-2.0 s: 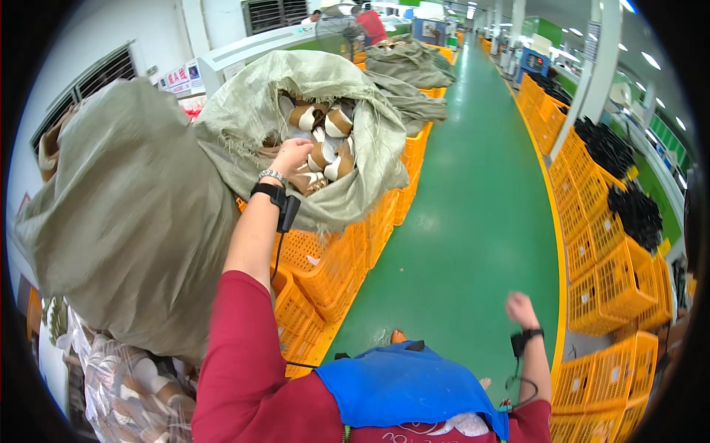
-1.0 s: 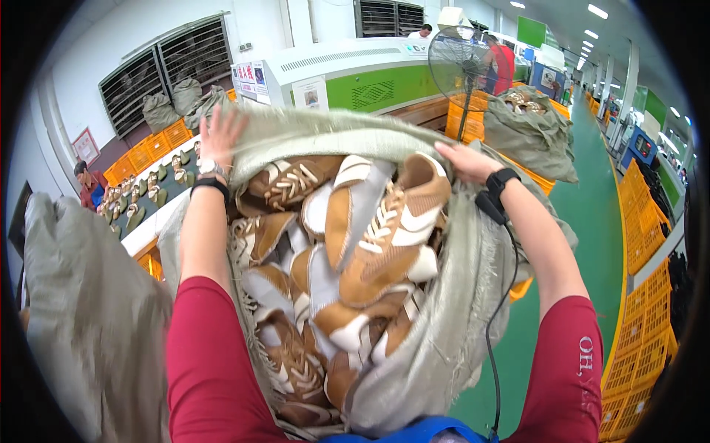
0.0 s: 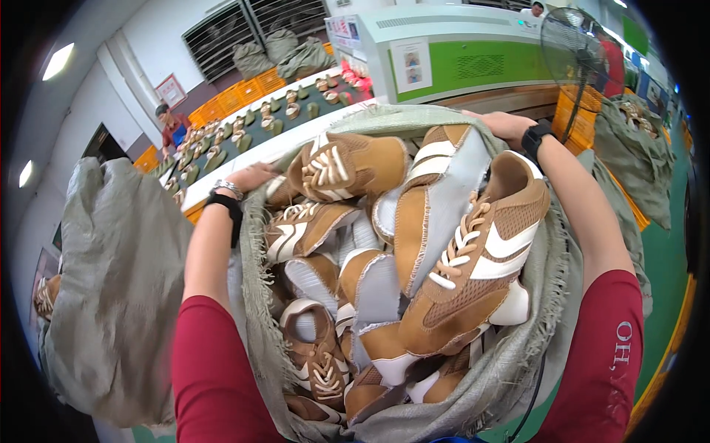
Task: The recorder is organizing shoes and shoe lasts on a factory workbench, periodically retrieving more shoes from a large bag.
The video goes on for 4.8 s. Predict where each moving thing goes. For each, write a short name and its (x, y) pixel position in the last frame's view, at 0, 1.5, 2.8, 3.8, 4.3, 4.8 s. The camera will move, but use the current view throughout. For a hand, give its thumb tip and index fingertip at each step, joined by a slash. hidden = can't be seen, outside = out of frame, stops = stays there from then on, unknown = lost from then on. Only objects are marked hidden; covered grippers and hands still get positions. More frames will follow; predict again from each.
gray-green woven sack of shoes: (399, 271) (406, 269) (404, 288) (400, 286) (420, 283) (399, 294)
left hand: (271, 175)/(283, 166) (252, 242)/(254, 237) (269, 374)/(276, 366) (260, 360)/(273, 357) (287, 353)/(300, 344) (295, 429)/(275, 414)
right hand: (466, 111)/(464, 132) (564, 176)/(548, 169) outside/(420, 437) outside outside (331, 383)/(341, 364)

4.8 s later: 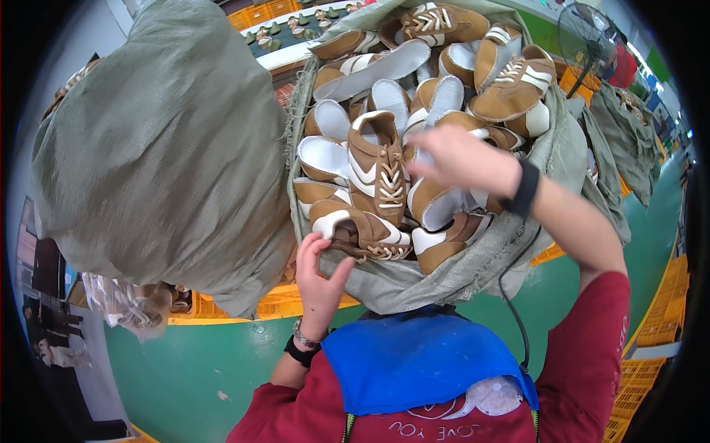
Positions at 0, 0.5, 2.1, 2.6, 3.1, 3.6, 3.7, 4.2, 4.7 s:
bunch of brown and white shoe uppers: (372, 205) (369, 197) (373, 145) (368, 150) (368, 154) (379, 148) (382, 147) stops
left hand: (345, 262)/(325, 240) (353, 235)/(326, 213) (353, 154)/(356, 127) (347, 178)/(350, 153) (342, 174)/(348, 158) (339, 172)/(347, 161) (340, 168)/(349, 159) (332, 176)/(347, 167) (344, 181)/(357, 173)
right hand: (413, 168)/(420, 153) (352, 140)/(333, 106) (382, 105)/(382, 107) (452, 40)/(452, 1) (458, 72)/(453, 58) (505, 40)/(534, 38) (470, 38)/(509, 27) (543, 87)/(551, 75) (555, 134)/(561, 107)

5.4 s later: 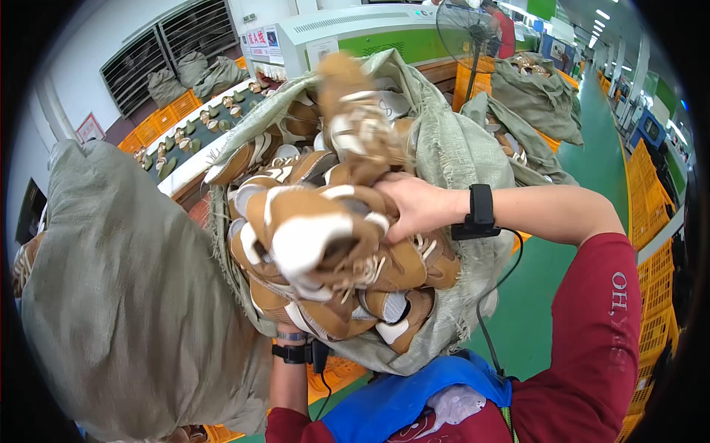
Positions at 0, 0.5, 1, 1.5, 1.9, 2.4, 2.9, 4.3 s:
bunch of brown and white shoe uppers: (338, 238) (351, 235) (353, 225) (243, 286) outside hidden hidden (70, 393)
left hand: (285, 280)/(289, 265) (290, 303)/(289, 288) (290, 326)/(283, 308) unknown
right hand: (390, 241)/(376, 207) (396, 235)/(372, 214) (405, 251)/(376, 226) (434, 382)/(345, 326) outside unknown

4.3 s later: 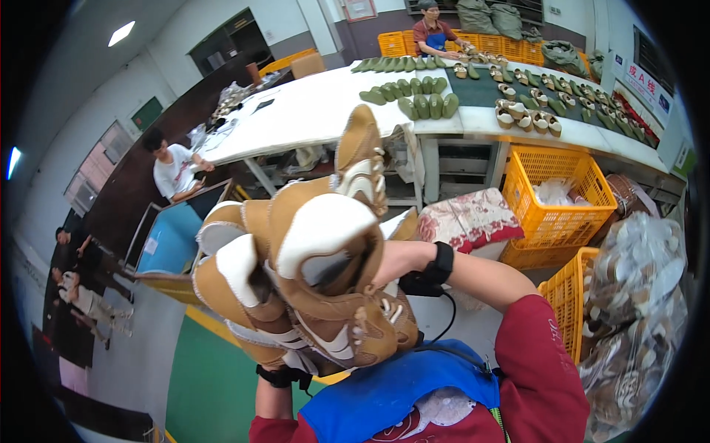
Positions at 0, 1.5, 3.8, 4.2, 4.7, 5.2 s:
bunch of brown and white shoe uppers: (311, 266) (360, 104) (353, 101) stops
green shoe last: (450, 105) (450, 105) (449, 98) (488, 95) (483, 81) (483, 81)
brown and white shoe upper: hidden (348, 132) (331, 128) (334, 92) (430, 99) (436, 97)
left hand: (304, 339)/(301, 311) (336, 111)/(334, 112) (335, 132)/(338, 139) (344, 98)/(335, 104) (420, 79)/(424, 73) (420, 73)/(421, 73)
right hand: (361, 308)/(325, 278) (383, 100)/(385, 102) (453, 112)/(453, 109) (492, 106)/(491, 105) (447, 82)/(442, 78) (446, 86)/(444, 82)

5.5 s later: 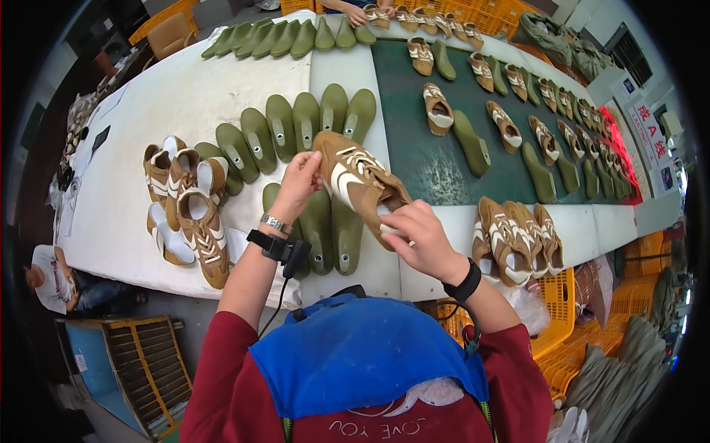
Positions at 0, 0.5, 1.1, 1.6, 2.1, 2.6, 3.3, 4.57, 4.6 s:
green shoe last: (347, 236) (347, 236) (407, 172) (396, 136) (408, 141) stops
brown and white shoe upper: (364, 186) (381, 51) stops
brown and white shoe upper: (204, 236) (204, 236) (204, 236) (204, 236) (202, 228) (272, 227) (321, 72) (334, 3) (334, 3)
brown and white shoe upper: (236, 246) (236, 246) (236, 246) (236, 246) (236, 246) (236, 246) (229, 238) (351, 189) (365, 187)
left hand: (323, 160)/(324, 157) (302, 239)/(289, 216) (314, 248)/(298, 233) (311, 242)/(299, 229) (224, 258)/(185, 245) (242, 271)/(228, 206) (217, 240)/(201, 236) (303, 234)/(303, 213) (300, 233)/(297, 207)
right hand: (390, 237)/(387, 220) (330, 148)/(329, 143) (407, 193)/(408, 175) (391, 169)/(388, 149) (337, 248)/(330, 218) (340, 210)/(321, 155) (330, 110)/(345, 82) (384, 205)/(374, 174) (396, 206)/(388, 173)

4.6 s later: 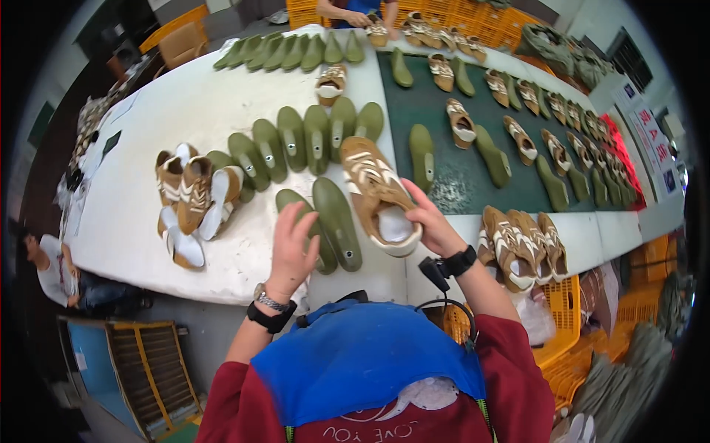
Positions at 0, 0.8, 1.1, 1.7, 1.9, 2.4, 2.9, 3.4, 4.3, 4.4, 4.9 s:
brown and white shoe upper: (379, 195) (416, 136) (410, 133) (405, 125) stops
brown and white shoe upper: (221, 202) (221, 202) (221, 202) (224, 205) (266, 192) (361, 211) (382, 179) (319, 80) stops
brown and white shoe upper: (180, 238) (180, 238) (180, 238) (180, 238) (180, 238) (180, 238) (180, 238) (181, 234) (297, 223) (304, 222) (321, 169)
left hand: (314, 239)/(312, 213) (323, 242)/(316, 229) (330, 247)/(321, 231) (253, 192)/(232, 173) (302, 215)/(302, 193) (298, 180)/(299, 187) (280, 201)/(284, 196) (201, 249)/(180, 246) (258, 247)/(247, 221) (255, 239)/(258, 228) (241, 219)/(245, 213)
right hand: (409, 214)/(401, 182) (431, 140)/(441, 136) (407, 148)/(413, 137) (383, 179)/(379, 166) (345, 193)/(338, 189) (442, 202)/(407, 197) (410, 194)/(409, 191) (349, 149)/(345, 143) (327, 176)/(323, 154) (348, 177)/(338, 169) (363, 170)/(372, 140)

